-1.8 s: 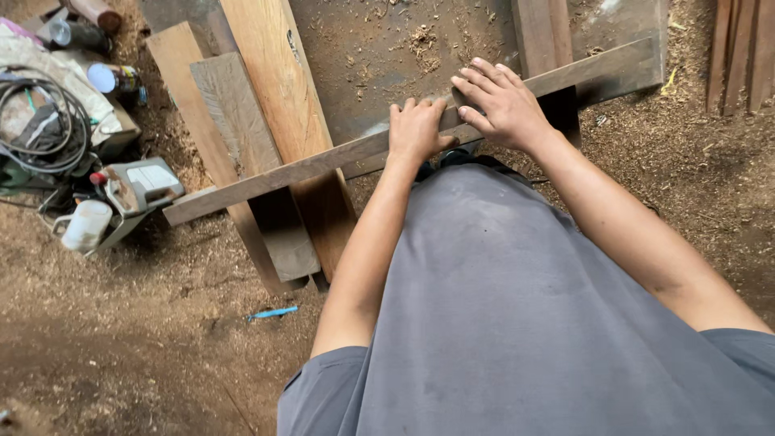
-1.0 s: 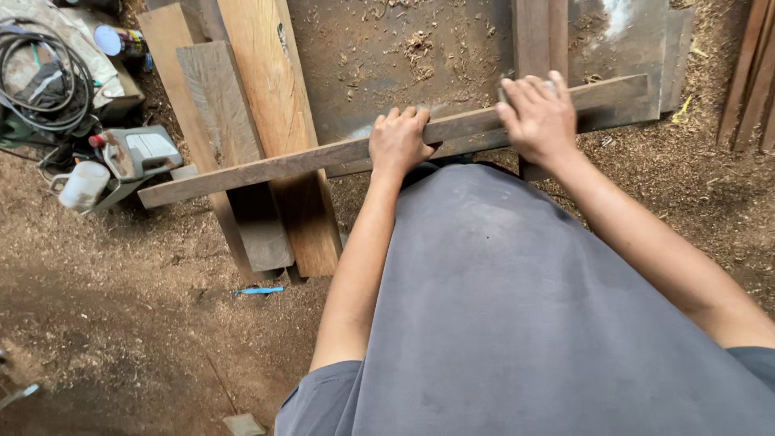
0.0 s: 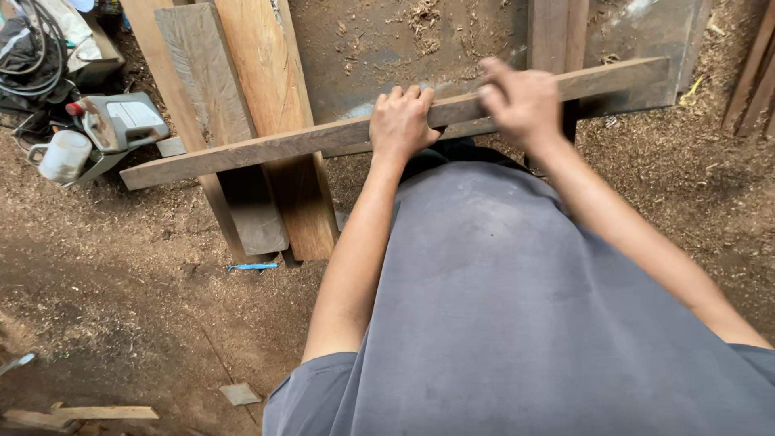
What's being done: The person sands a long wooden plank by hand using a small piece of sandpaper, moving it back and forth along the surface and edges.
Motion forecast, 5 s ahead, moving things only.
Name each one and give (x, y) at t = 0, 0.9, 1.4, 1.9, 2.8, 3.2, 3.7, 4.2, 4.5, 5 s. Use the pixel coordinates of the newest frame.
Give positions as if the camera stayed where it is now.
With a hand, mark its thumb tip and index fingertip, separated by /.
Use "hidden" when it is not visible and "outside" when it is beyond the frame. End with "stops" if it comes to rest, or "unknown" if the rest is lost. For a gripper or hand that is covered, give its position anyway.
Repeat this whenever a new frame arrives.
long narrow wooden plank: (398, 124) (394, 122) (396, 123) (390, 123) (425, 119) (423, 109) (421, 111) (497, 106) (493, 113) (479, 109)
small piece of sandpaper: (538, 76) (557, 71) (535, 79) (529, 77) (460, 91) (429, 98) (404, 109) (455, 109) (480, 104) (446, 102)
left hand: (431, 129)/(426, 106) (434, 130)/(422, 105) (432, 129)/(421, 102) (431, 128)/(425, 100) (412, 135)/(418, 93) (407, 132)/(399, 94) (349, 149)/(346, 122) (414, 136)/(414, 110) (386, 148)/(376, 112) (383, 144)/(373, 115)
right hand: (490, 88)/(487, 70) (544, 71)/(553, 55) (519, 84)/(528, 63) (517, 80)/(526, 60) (464, 97)/(468, 79) (423, 102)/(426, 75) (400, 142)/(401, 90) (438, 141)/(446, 80) (455, 135)/(472, 74) (423, 137)/(431, 76)

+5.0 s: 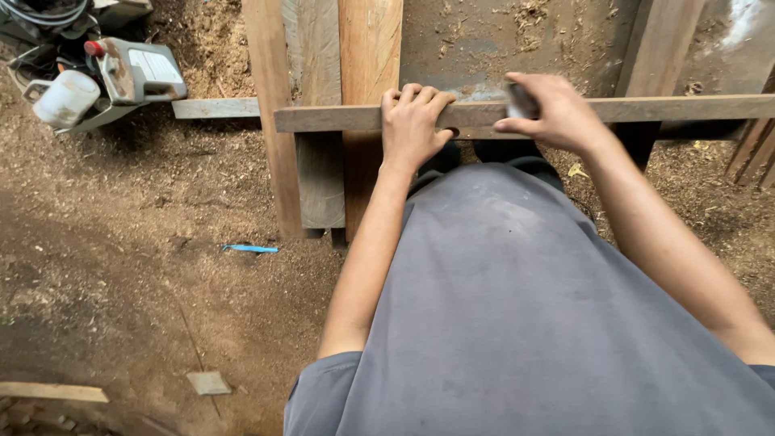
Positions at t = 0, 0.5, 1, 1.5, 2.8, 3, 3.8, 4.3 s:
long narrow wooden plank: (557, 113) (570, 112) (589, 107) (617, 108) (636, 106) (636, 109) (642, 104) (644, 105)
small piece of sandpaper: (522, 102) (536, 102) (513, 98) (512, 104) (531, 96) (517, 104) (518, 110) (491, 104)
right hand: (493, 132)/(508, 75) (510, 132)/(526, 76) (492, 130)/(507, 74) (488, 129)/(506, 75) (506, 123)/(532, 69) (487, 130)/(508, 77) (497, 128)/(516, 103) (475, 128)/(495, 94)

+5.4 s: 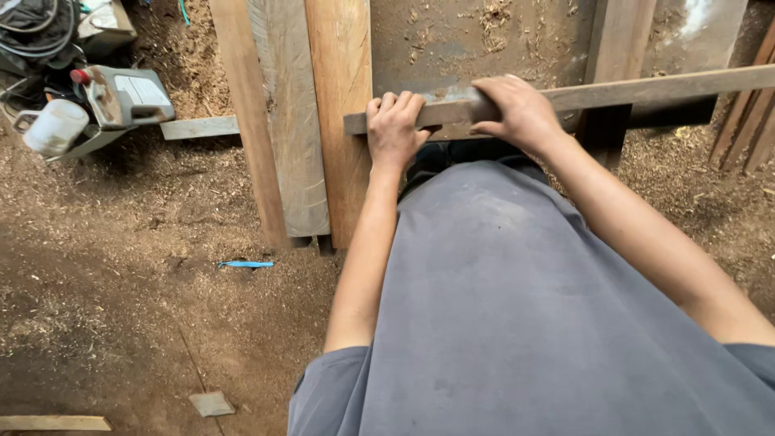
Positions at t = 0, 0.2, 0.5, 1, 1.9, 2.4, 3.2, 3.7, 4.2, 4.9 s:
long narrow wooden plank: (620, 93) (625, 91) (621, 95) (619, 97) (618, 104) (615, 100) (606, 101) (605, 103) (606, 95) (600, 97)
small piece of sandpaper: (486, 104) (531, 101) (499, 107) (498, 110) (506, 115) (540, 110) (542, 106) (558, 102) (567, 92) (515, 102)
left hand: (428, 135)/(422, 110) (433, 137)/(428, 104) (468, 125)/(467, 97) (465, 101)/(454, 105) (458, 91)/(448, 99) (472, 96)/(450, 105) (475, 90)/(457, 102) (469, 91)/(457, 99) (467, 129)/(469, 98) (455, 132)/(466, 102)
right hand: (474, 135)/(478, 87) (515, 133)/(525, 86) (491, 131)/(493, 87) (492, 135)/(488, 87) (499, 139)/(492, 91) (532, 135)/(542, 113) (528, 130)/(547, 124) (543, 123)/(555, 122) (540, 111)/(557, 115) (491, 131)/(501, 131)

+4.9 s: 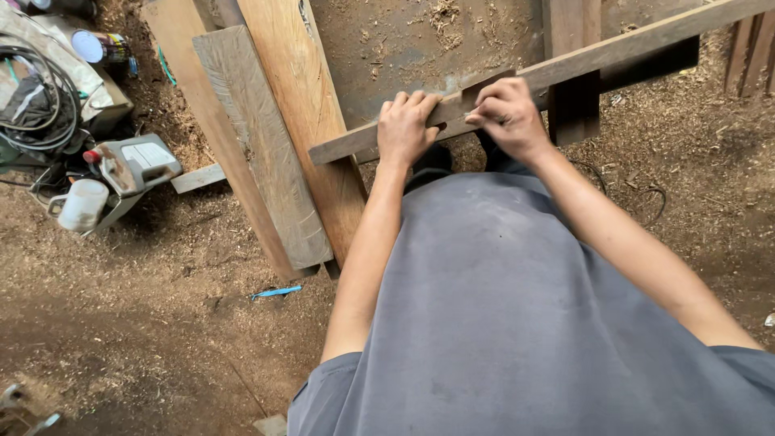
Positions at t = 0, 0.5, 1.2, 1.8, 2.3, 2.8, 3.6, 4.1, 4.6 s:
long narrow wooden plank: (574, 64) (563, 71) (567, 69) (565, 69) (555, 69) (554, 70) (559, 67) stops
small piece of sandpaper: (487, 88) (513, 84) (458, 105) (474, 102) (472, 99) (473, 99) (463, 96) (455, 96) (470, 98)
left hand: (435, 131)/(437, 101) (437, 132)/(432, 102) (437, 121)/(431, 96) (431, 125)/(429, 99) (429, 120)/(431, 94) (424, 116)/(429, 95) (428, 119)/(430, 90) (431, 116)/(429, 91) (434, 119)/(427, 91)
right hand: (469, 123)/(480, 121) (498, 104)/(512, 103) (448, 123)/(451, 86) (463, 127)/(461, 76) (459, 120)/(458, 84) (459, 113)/(461, 87) (453, 110)/(453, 87) (449, 113)/(445, 81) (465, 114)/(464, 88)

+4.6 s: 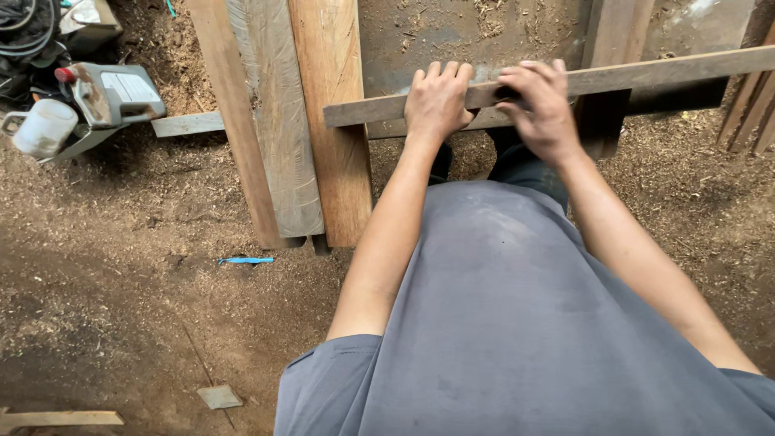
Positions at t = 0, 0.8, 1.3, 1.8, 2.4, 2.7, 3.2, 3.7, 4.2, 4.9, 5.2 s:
long narrow wooden plank: (599, 79) (604, 79) (603, 80) (616, 82) (613, 86) (621, 80) (630, 80) (631, 79) (619, 66) (607, 65) (620, 72)
small piece of sandpaper: (509, 92) (491, 97) (485, 97) (489, 96) (536, 90) (521, 86) (543, 87) (535, 87) (519, 86) (531, 79) (529, 72)
left hand: (463, 108)/(463, 78) (462, 103)/(464, 77) (468, 107)/(462, 77) (465, 112)/(463, 80) (468, 115)/(464, 82) (467, 114)/(461, 84) (466, 114)/(457, 83) (455, 114)/(456, 79) (462, 117)/(456, 79) (443, 104)/(440, 77) (452, 109)/(446, 81)
right hand: (500, 108)/(506, 81) (484, 115)/(488, 89) (482, 113)/(485, 86) (488, 104)/(489, 76) (537, 87)/(525, 71) (527, 91)/(526, 67) (533, 94)/(534, 63) (527, 104)/(529, 69) (518, 107)/(514, 61) (512, 100)/(527, 48) (512, 89)/(526, 40)

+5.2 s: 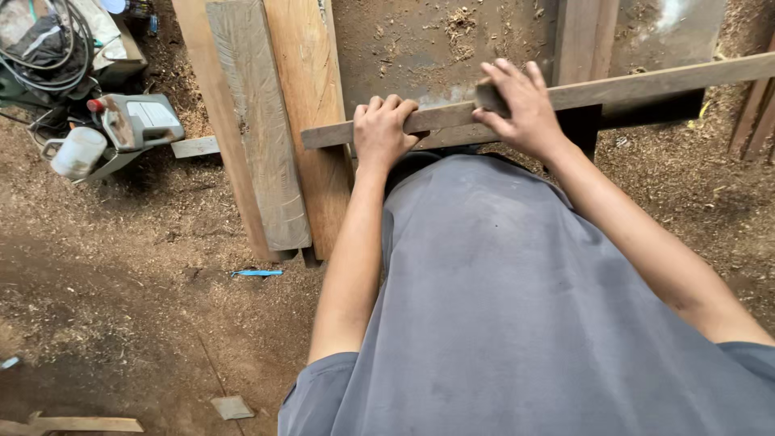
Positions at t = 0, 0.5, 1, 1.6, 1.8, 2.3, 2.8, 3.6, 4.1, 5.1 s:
long narrow wooden plank: (579, 94) (585, 97) (574, 94) (521, 114) (500, 115) (496, 110) (498, 112) (487, 112) (485, 111) (481, 114)
small piece of sandpaper: (490, 98) (526, 101) (512, 102) (458, 122) (476, 117) (475, 115) (458, 119) (485, 108) (490, 99) (460, 116)
left hand: (423, 134)/(413, 109) (455, 132)/(462, 101) (447, 129)/(458, 106) (405, 142)/(410, 114) (417, 145)/(412, 115) (415, 131)/(418, 114) stops
right hand: (475, 115)/(485, 68) (519, 115)/(529, 62) (498, 128)/(506, 55) (456, 148)/(446, 94) (471, 140)/(464, 97) (467, 131)/(465, 100) (447, 149)/(446, 96) (472, 112)/(477, 92) (495, 117)/(489, 82) (466, 121)/(461, 109)

